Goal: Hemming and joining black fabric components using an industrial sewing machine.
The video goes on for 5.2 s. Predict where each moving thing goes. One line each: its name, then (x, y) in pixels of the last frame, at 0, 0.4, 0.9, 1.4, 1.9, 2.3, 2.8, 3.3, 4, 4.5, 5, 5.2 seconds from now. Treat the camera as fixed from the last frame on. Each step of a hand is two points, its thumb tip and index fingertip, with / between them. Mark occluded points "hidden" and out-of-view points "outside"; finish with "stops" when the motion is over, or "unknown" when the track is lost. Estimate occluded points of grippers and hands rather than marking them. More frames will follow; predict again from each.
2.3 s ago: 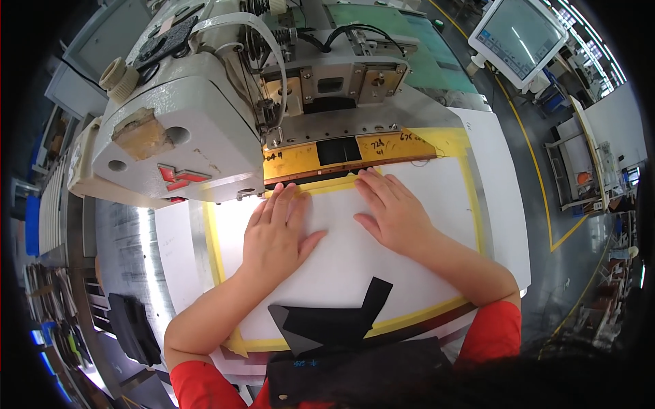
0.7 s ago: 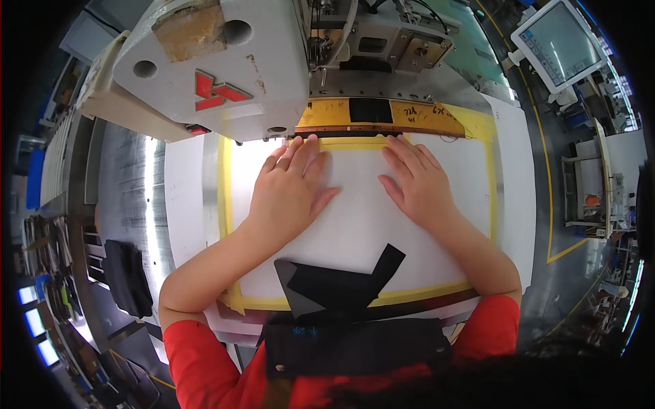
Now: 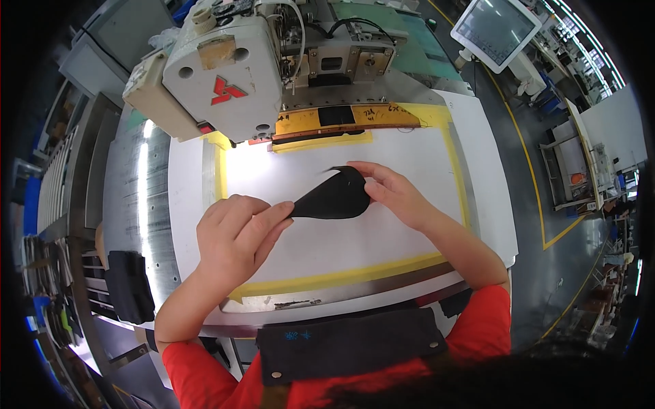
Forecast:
black fabric panel with grey underside: (336, 197) (334, 227) (337, 212) (333, 183) (332, 183) (328, 185) (324, 187) (321, 186) (326, 187) stops
left hand: (288, 227)/(288, 212) (306, 222)/(298, 192) (312, 192)/(308, 180) (308, 190)/(299, 160) (307, 188)/(299, 158) (305, 187)/(300, 154) (300, 188)/(296, 154) (298, 188)/(296, 153) (305, 189)/(298, 153) unknown
right hand: (362, 189)/(346, 168) (362, 214)/(358, 203) (336, 177)/(340, 172) (326, 141)/(331, 134) (327, 139)/(330, 131) (323, 153)/(314, 138) (336, 178)/(331, 148) (349, 182)/(352, 150) (336, 180)/(332, 148) stops

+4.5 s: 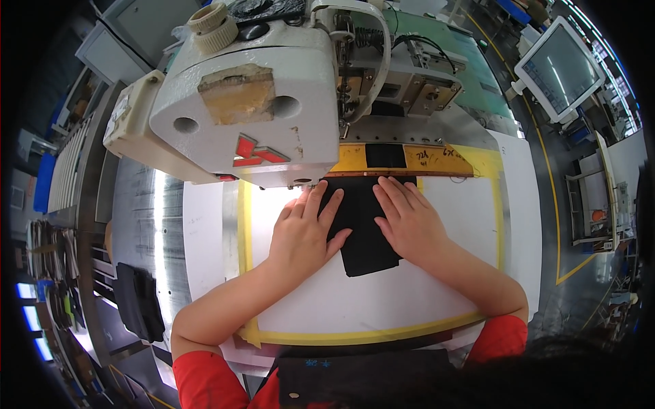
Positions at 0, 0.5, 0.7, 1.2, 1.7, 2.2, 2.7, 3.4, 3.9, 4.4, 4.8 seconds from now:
black fabric panel with grey underside: (363, 223) (362, 223) (362, 224) (356, 224) (353, 227) (360, 227) (343, 215) (340, 216) (338, 214) (345, 213) (357, 213)
right hand: (379, 221)/(378, 186) (378, 220)/(377, 186) (377, 220)/(376, 185) (370, 221)/(370, 185) (374, 223)/(372, 193) (394, 224)/(392, 195) (399, 224)/(398, 193) (403, 223)/(400, 196) (398, 221)/(396, 195) (389, 273)/(385, 249) (379, 256)/(364, 234)

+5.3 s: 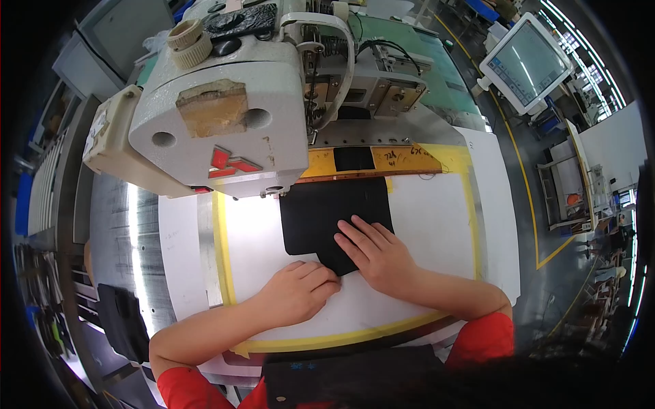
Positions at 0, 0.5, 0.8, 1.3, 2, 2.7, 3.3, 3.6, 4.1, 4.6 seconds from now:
black fabric panel with grey underside: (333, 223) (325, 287) (347, 297) (424, 325) (536, 289) hidden hidden hidden hidden hidden
black fabric piece: (353, 158) (320, 198) hidden hidden hidden hidden hidden hidden hidden hidden
stack of black and grey fabric panels: hidden hidden hidden hidden hidden outside (189, 389) (188, 389) (187, 391) outside
left hand: (321, 293)/(332, 285) (333, 291)/(346, 280) (375, 297)/(389, 281) (405, 351)/(425, 340) (381, 353)/(398, 350) (256, 365)/(258, 360) (213, 377)/(186, 378) (206, 383)/(186, 377) (193, 388)/(181, 385) outside
right hand: (362, 254)/(343, 233) (363, 327)/(342, 316) (379, 353)/(360, 341) (476, 356)/(482, 339) (534, 302)/(536, 296) (416, 327)/(402, 321) (295, 300)/(289, 304) (293, 302)/(288, 304) (291, 301)/(286, 304) (287, 303)/(281, 306)

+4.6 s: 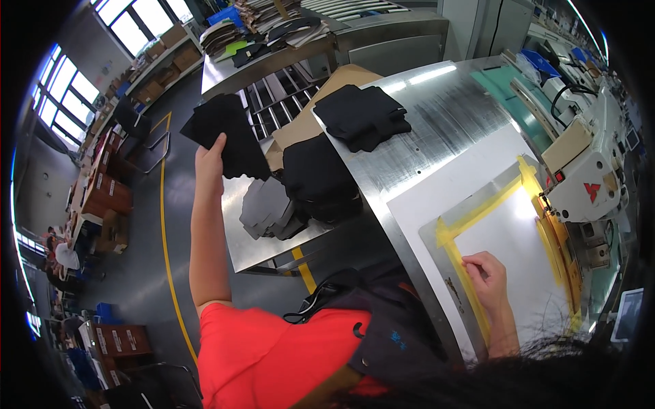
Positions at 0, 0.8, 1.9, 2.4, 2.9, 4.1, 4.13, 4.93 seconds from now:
stack of black and grey fabric panels: (227, 135) (472, 290) (468, 287) stops
black fabric piece with slit: (361, 116) (361, 116) (454, 160) (464, 209) (498, 202) (544, 251) (544, 251) (551, 254)
left hand: (224, 133)/(226, 127) (463, 268)/(463, 248) (472, 146)/(465, 146) (487, 213)/(491, 199) (510, 181)/(513, 169) (517, 269)/(538, 251) stops
right hand: (470, 264)/(465, 261) (517, 304)/(512, 299) (514, 277)/(512, 274) (509, 261)/(516, 242) (507, 232)/(509, 223) (522, 273)/(544, 260) (523, 273)/(546, 261) (524, 291)/(546, 277)

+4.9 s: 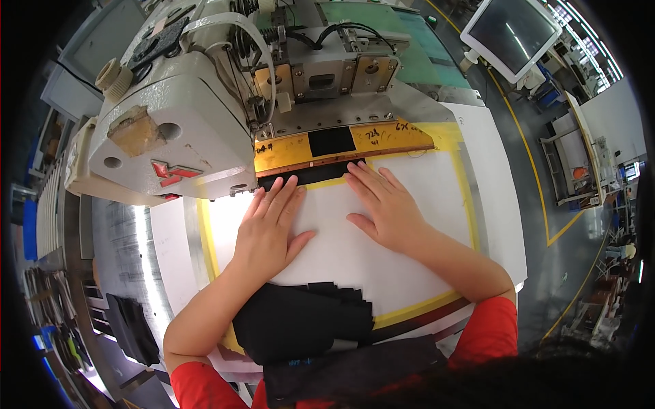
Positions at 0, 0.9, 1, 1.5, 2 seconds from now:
black fabric piece with slit: (317, 169) (324, 155) (324, 154) (328, 150) (329, 147)

